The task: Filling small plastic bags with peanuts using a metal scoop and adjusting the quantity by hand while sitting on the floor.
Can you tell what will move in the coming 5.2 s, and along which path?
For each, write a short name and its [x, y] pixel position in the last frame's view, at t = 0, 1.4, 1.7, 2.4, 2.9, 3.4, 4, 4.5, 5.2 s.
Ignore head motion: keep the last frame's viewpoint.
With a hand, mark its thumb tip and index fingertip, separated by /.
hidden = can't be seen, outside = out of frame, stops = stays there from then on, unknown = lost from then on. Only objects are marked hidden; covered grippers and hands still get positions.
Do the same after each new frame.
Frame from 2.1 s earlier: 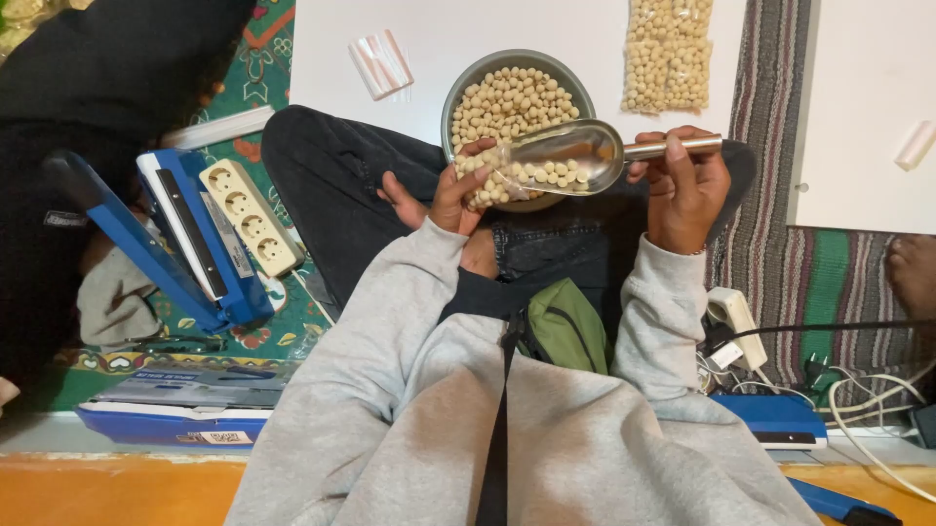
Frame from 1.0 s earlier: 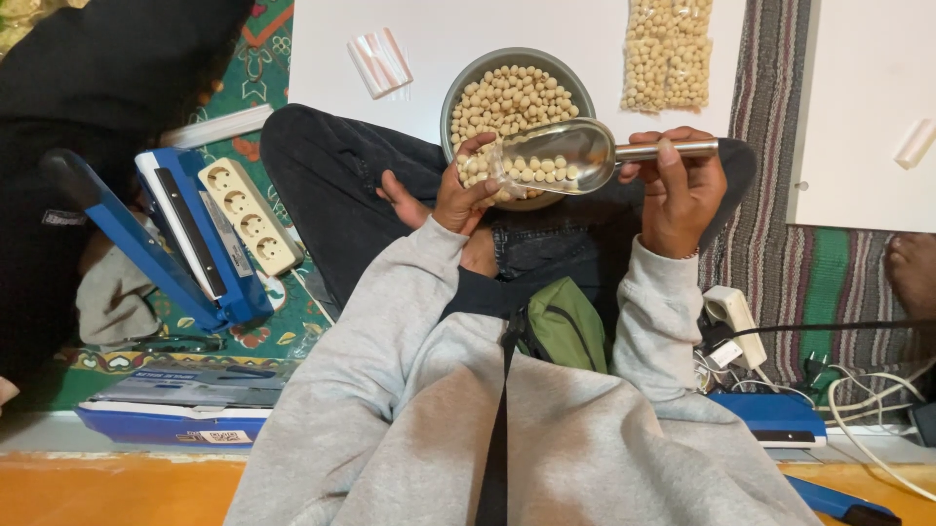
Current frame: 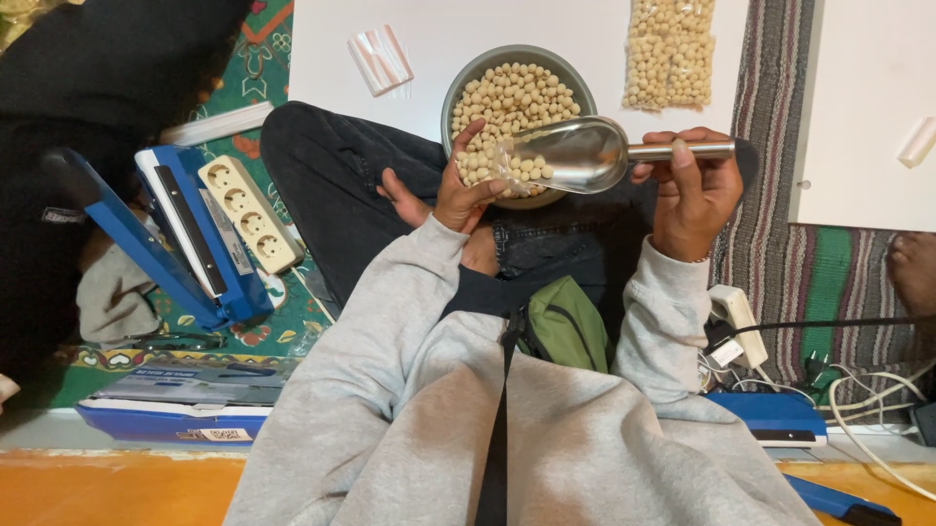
metal scoop: [598, 155] [590, 155] [590, 157] [599, 153] [605, 157] [598, 160] [583, 169] [599, 156] [562, 136]
small clear plastic bag of peanuts: [484, 165] [484, 165] [481, 166] [484, 166] [486, 166] [484, 166] [483, 170] [487, 175] [502, 179]
left hand: [506, 185]/[479, 118] [504, 187]/[489, 124] [503, 185]/[491, 127] [502, 185]/[487, 119] [501, 185]/[488, 123] [504, 184]/[486, 113] [505, 188]/[480, 119] [490, 175]/[482, 126] [475, 157]/[492, 145]
right hand: [688, 147]/[690, 135] [669, 160]/[678, 145] [668, 167]/[680, 154] [680, 168]/[693, 152] [686, 169]/[698, 153] [676, 172]/[689, 157] [658, 170]/[667, 155] [689, 154]/[692, 139] [627, 136]/[644, 125]

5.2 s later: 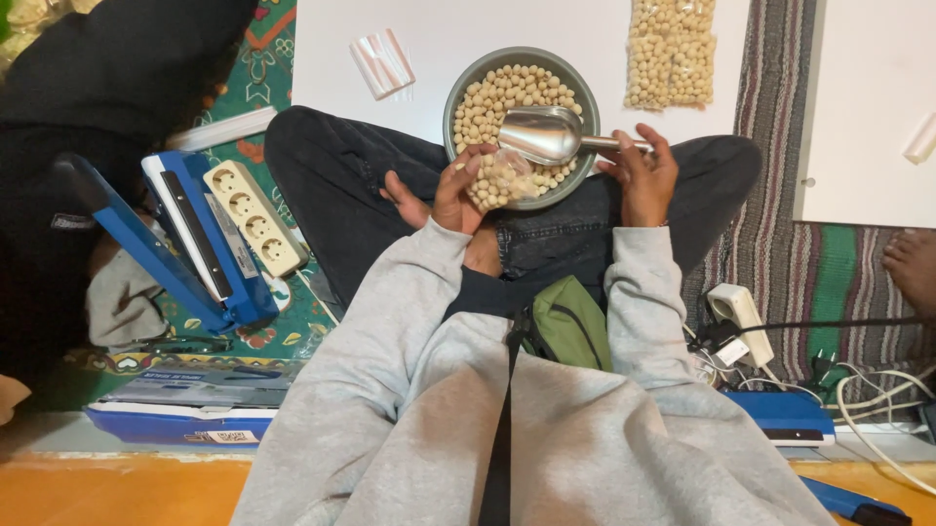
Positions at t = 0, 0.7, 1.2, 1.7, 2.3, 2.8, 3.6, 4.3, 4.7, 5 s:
small clear plastic bag of peanuts: [500, 180] [511, 188] [501, 175] [505, 174] [512, 174] [513, 176] [514, 175] [515, 179] [517, 177] [518, 172]
left hand: [473, 158]/[491, 147] [496, 176]/[509, 160] [493, 182]/[491, 138] [504, 192]/[497, 147] [495, 182]/[499, 150] [510, 195]/[507, 152] [511, 198]/[507, 159] [526, 212]/[518, 163] [528, 211]/[517, 170] [529, 197]/[514, 156]
right hand: [626, 136]/[642, 125] [546, 150]/[544, 149] [518, 197]/[530, 166] [549, 173]/[546, 177] [540, 180]/[543, 166] [545, 171]/[552, 169] [546, 169]/[552, 167] [543, 168]/[549, 168] [544, 166]/[551, 164] [543, 163]/[556, 137]

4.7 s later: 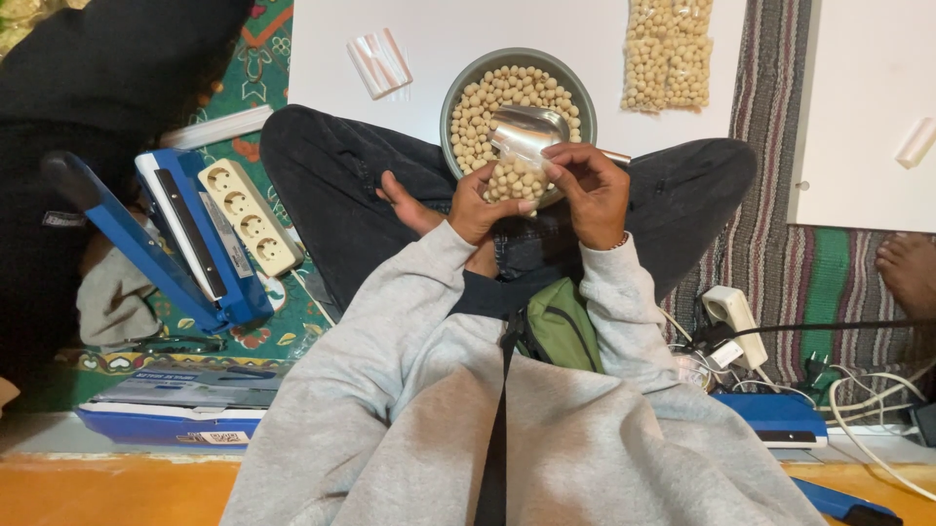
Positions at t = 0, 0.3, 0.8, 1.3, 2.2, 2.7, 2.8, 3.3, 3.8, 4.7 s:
small clear plastic bag of peanuts: [518, 175] [519, 171] [520, 173] [515, 164] [516, 170] [529, 157] [523, 150] [485, 155] [490, 165] [516, 186]
left hand: [529, 209]/[518, 168] [530, 196]/[515, 155] [528, 191]/[513, 161] [505, 179]/[503, 143] [516, 203]/[511, 161] [521, 194]/[514, 148] [510, 181]/[508, 146] [453, 155]/[474, 134] [481, 167]/[487, 144] [502, 179]/[512, 163]
right hand: [545, 165]/[552, 162] [544, 162]/[557, 135] [541, 166]/[557, 136] [525, 187]/[542, 144] [517, 198]/[533, 164] [526, 180]/[552, 142] [516, 174]/[540, 139] [541, 171]/[538, 151] [517, 185]/[521, 177] [548, 167]/[556, 149]

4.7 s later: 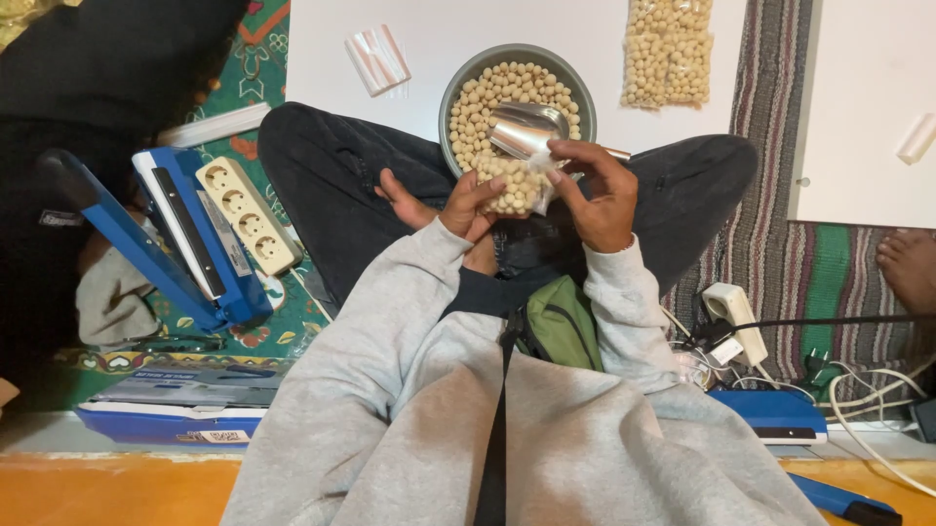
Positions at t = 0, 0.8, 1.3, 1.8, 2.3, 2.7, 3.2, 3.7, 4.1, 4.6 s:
metal scoop: [546, 133] [546, 136] [541, 133] [570, 127] [554, 129] [560, 132] [577, 127] [583, 130] [589, 136] [589, 138]
small clear plastic bag of peanuts: [515, 186] [498, 174] [473, 159] [466, 156] [441, 144] [441, 145] [455, 148] [467, 154] [473, 161] [471, 160]
left hand: [501, 179]/[512, 163] [481, 171]/[492, 142] [458, 161]/[467, 138] [443, 153]/[461, 133] [396, 134]/[428, 121] [408, 133]/[428, 126] [449, 145]/[448, 123] [469, 151]/[467, 131] [467, 150]/[475, 135] [472, 156]/[478, 124]
right hand: [547, 167]/[555, 148] [601, 149]/[613, 137] [595, 157]/[626, 128] [630, 135]/[652, 126] [611, 123]/[617, 118] [605, 124]/[625, 125] [635, 121]/[649, 125] [652, 117]/[676, 112] [660, 119]/[685, 112] [661, 120]/[687, 110]

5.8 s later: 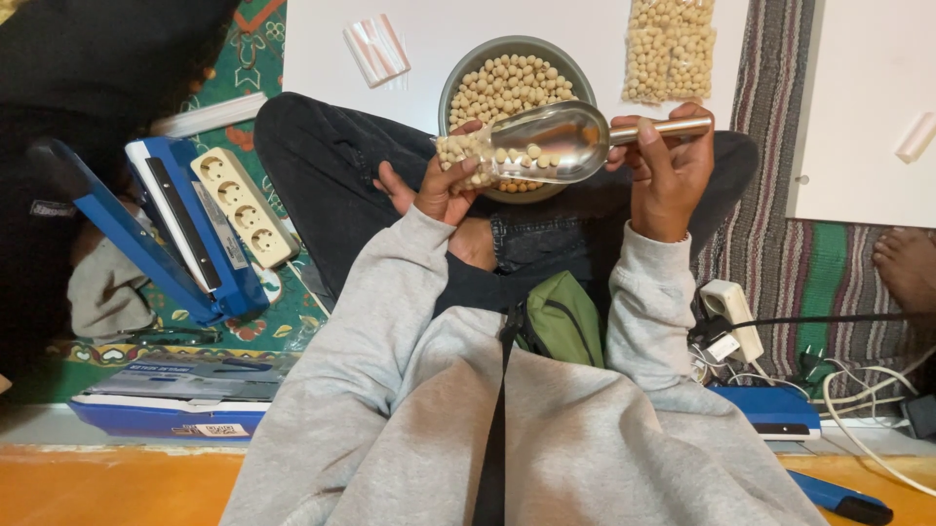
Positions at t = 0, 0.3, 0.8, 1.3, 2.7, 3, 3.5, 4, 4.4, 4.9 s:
right hand: [653, 123]/[682, 113] [661, 122]/[688, 113] [659, 121]/[690, 113] [658, 125]/[690, 116] [653, 129]/[686, 118] [653, 129]/[688, 118] [633, 134]/[667, 122] [654, 144]/[696, 134] [646, 143]/[686, 130] [639, 141]/[678, 129]

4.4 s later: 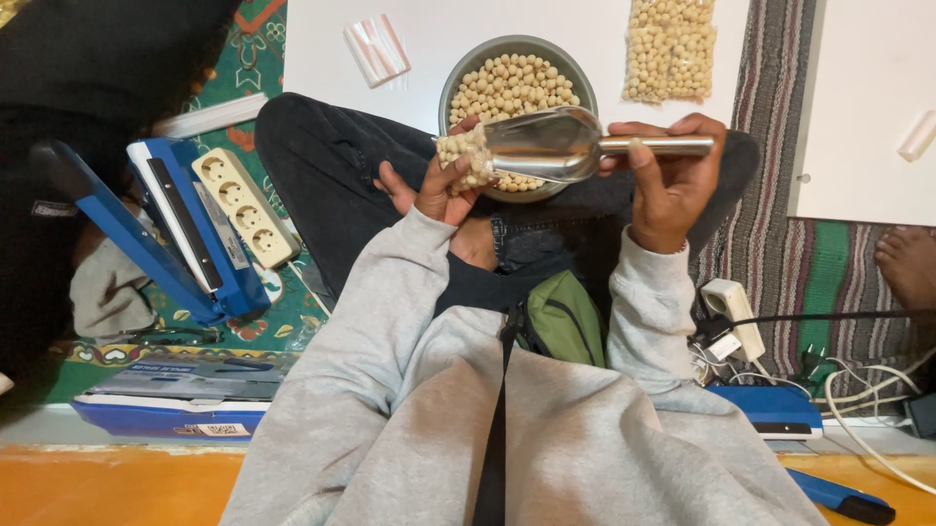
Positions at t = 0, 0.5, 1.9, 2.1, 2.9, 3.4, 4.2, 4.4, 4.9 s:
metal scoop: [576, 145] [572, 142] [553, 135] [549, 137] [588, 124] [585, 127] [578, 131] stops
left hand: [467, 156]/[473, 114] [459, 157]/[469, 115] [451, 156]/[428, 102] [452, 152]/[433, 103] [467, 154]/[442, 105] [473, 159]/[459, 107] [466, 154]/[449, 103] stops
right hand: [645, 142]/[685, 129] [638, 140]/[677, 127] [597, 124]/[614, 124] [593, 127]/[609, 126] [662, 121]/[677, 118] [660, 120]/[685, 114] [653, 123]/[677, 117] stops

